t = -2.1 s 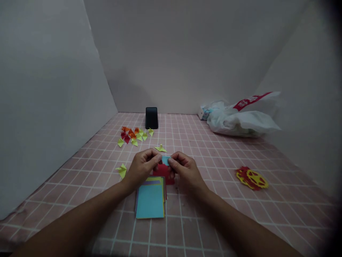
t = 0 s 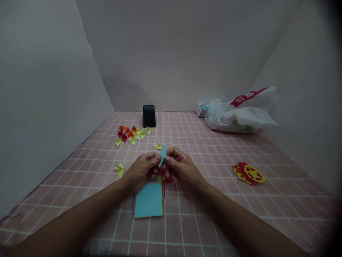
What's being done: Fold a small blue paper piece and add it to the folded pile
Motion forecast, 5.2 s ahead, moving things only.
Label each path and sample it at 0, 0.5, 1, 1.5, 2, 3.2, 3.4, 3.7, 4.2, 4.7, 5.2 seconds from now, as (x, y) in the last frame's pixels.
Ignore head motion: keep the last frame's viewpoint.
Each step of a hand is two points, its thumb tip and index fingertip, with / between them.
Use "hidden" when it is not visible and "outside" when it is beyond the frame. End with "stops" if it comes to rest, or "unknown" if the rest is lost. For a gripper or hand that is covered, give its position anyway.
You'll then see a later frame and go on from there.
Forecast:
left hand: (164, 157)/(161, 165) (163, 159)/(160, 158) (163, 160)/(161, 159) (163, 160)/(161, 159) (159, 163)/(161, 165) (162, 158)/(159, 154) (165, 162)/(160, 153) (162, 159)/(158, 155) (162, 160)/(160, 159) (161, 159)/(158, 156) (161, 158)/(162, 157)
right hand: (164, 158)/(165, 158) (164, 160)/(168, 163) (164, 160)/(167, 163) (164, 161)/(167, 164) (165, 163)/(167, 164) (163, 159)/(167, 164) (163, 160)/(169, 166) (164, 158)/(166, 157) (164, 161)/(168, 160) stops

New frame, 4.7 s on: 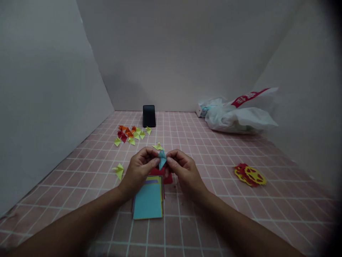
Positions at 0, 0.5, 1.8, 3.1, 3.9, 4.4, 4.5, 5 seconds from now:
left hand: (161, 160)/(158, 157) (160, 159)/(161, 157) (160, 164)/(161, 163) stops

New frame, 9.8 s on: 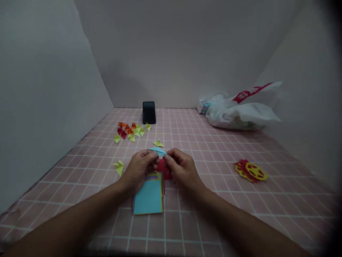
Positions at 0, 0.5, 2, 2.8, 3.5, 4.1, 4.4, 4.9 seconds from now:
small folded blue paper: (159, 152) (161, 151) (163, 153) (162, 162) (162, 157) stops

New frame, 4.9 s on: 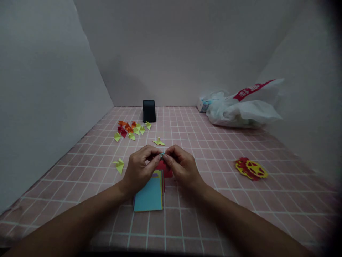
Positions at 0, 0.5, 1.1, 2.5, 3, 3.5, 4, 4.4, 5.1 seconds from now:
left hand: (160, 155)/(162, 157) (160, 153)/(161, 156) (164, 155)/(165, 151) (161, 157)/(163, 148) (163, 160)/(163, 149) (163, 153)/(161, 153) (160, 153)/(161, 153) (161, 154)/(160, 154) (162, 156)/(162, 157)
right hand: (163, 156)/(166, 161) (166, 151)/(166, 150) (165, 151)/(168, 159) (164, 157)/(165, 154) (166, 156)/(166, 154) (166, 158)/(166, 156) (163, 155)/(165, 159) (164, 154)/(168, 158) (163, 154)/(165, 157)

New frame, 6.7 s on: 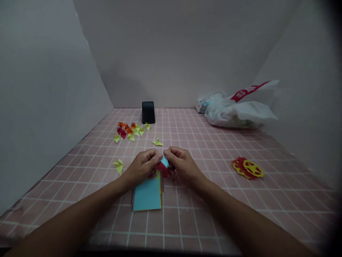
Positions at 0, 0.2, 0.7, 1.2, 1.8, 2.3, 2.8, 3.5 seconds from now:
small folded blue paper: (165, 161) (166, 158) (160, 151) (161, 154) (161, 159) stops
left hand: (164, 155)/(156, 165) (165, 160)/(165, 152) (161, 154)/(159, 154) (163, 156)/(159, 160) (161, 161)/(156, 166) (162, 162)/(157, 165) (162, 162)/(158, 163) (163, 162)/(160, 163)
right hand: (163, 151)/(168, 161) (165, 148)/(170, 160) (163, 153)/(164, 156) (163, 155)/(165, 157) (162, 157)/(164, 161) (162, 158)/(164, 163) (163, 157)/(165, 158) (163, 159)/(164, 160)

